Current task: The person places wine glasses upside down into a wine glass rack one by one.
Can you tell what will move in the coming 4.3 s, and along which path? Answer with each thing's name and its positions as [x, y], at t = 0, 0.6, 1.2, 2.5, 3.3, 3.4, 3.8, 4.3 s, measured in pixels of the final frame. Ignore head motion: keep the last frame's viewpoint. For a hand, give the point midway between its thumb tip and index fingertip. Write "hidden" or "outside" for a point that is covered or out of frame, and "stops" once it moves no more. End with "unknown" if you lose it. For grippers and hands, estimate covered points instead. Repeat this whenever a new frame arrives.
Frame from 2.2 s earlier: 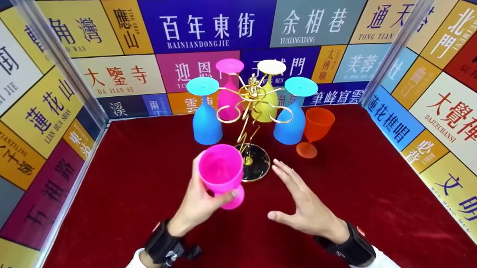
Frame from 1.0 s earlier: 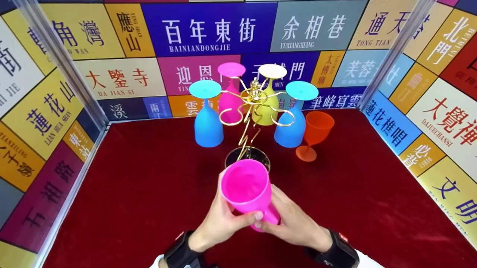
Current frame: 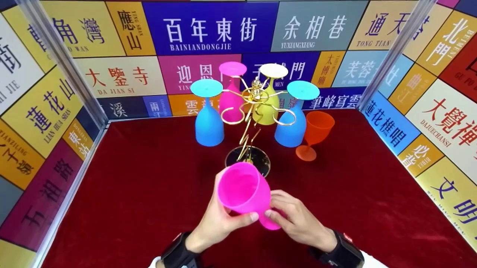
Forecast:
pink plastic wine glass: [247, 194] [250, 192] [254, 189] [249, 199] [249, 196] [249, 196] [244, 190] [237, 179]
left hand: [252, 185] [239, 184] [228, 176] [244, 183] [256, 193] [257, 194] [254, 190] [246, 182]
right hand: [266, 207] [278, 196] [285, 184] [284, 161] [276, 160] [275, 161] [263, 167] [268, 180]

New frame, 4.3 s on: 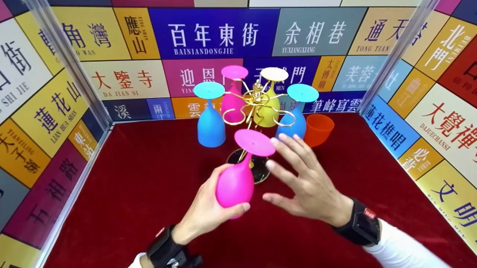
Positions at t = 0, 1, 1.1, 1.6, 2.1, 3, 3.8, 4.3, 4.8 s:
pink plastic wine glass: [238, 179] [218, 160] [216, 158] [213, 147] [216, 141] [226, 135] [230, 138] [230, 140] [232, 144]
left hand: [246, 181] [228, 160] [226, 158] [222, 146] [225, 141] [234, 134] [238, 137] [238, 139] [241, 143]
right hand: [268, 177] [270, 188] [271, 189] [272, 194] [269, 199] [268, 201] stops

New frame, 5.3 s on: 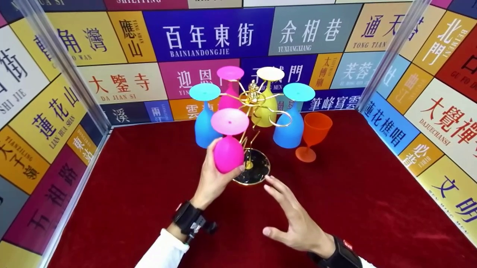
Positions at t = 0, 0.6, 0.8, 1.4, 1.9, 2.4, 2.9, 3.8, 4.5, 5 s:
left hand: [237, 148] [233, 152] [230, 154] [244, 190] [250, 211] [249, 215] [248, 218] [249, 220] stops
right hand: [270, 205] [270, 204] [271, 204] [273, 203] [273, 209] [282, 200] [311, 166] [341, 111] [324, 114] [319, 116]

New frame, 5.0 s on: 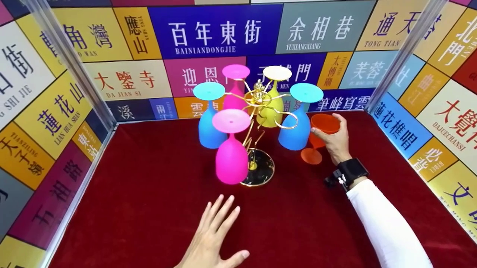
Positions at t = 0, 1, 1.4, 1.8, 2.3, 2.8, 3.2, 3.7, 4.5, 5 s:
orange plastic wine glass: [321, 135] [344, 136] [346, 138] [344, 144] [336, 155] [326, 169] [314, 175] [293, 187] [276, 203] [274, 203]
left hand: [248, 226] [247, 228] [245, 228] [245, 228] [244, 228] [246, 227] [248, 224] [253, 221] [272, 212] [273, 215]
right hand: [327, 118] [349, 116] [351, 118] [349, 123] [342, 134] [330, 147] [317, 155] [297, 168] [279, 183] [277, 186]

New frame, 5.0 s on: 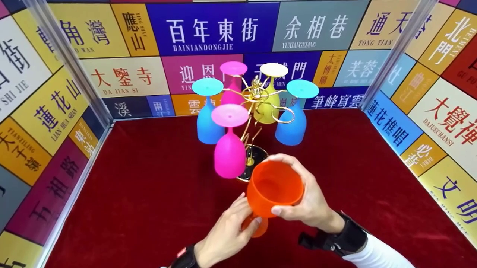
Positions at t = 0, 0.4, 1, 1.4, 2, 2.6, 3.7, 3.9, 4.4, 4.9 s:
orange plastic wine glass: [272, 192] [271, 193] [267, 193] [263, 190] [263, 201] [263, 210] [262, 216] [260, 214] [255, 214] [254, 212]
left hand: [270, 207] [268, 210] [258, 216] [250, 214] [235, 209] [230, 200] [235, 197] [234, 196] stops
right hand: [274, 177] [273, 179] [274, 175] [287, 171] [303, 173] [295, 179] [266, 201] [261, 206] [254, 214] [255, 212]

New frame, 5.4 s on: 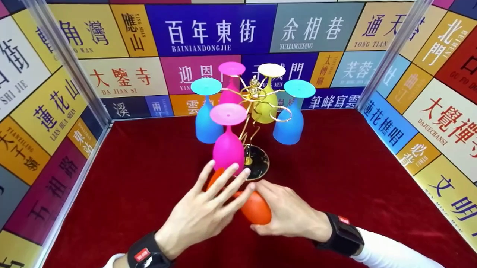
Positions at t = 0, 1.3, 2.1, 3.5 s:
orange plastic wine glass: [252, 205] [264, 151] [263, 139] [283, 142]
left hand: [247, 192] [237, 206] [231, 211] [234, 210]
right hand: [252, 204] [263, 149] [263, 134] [282, 137]

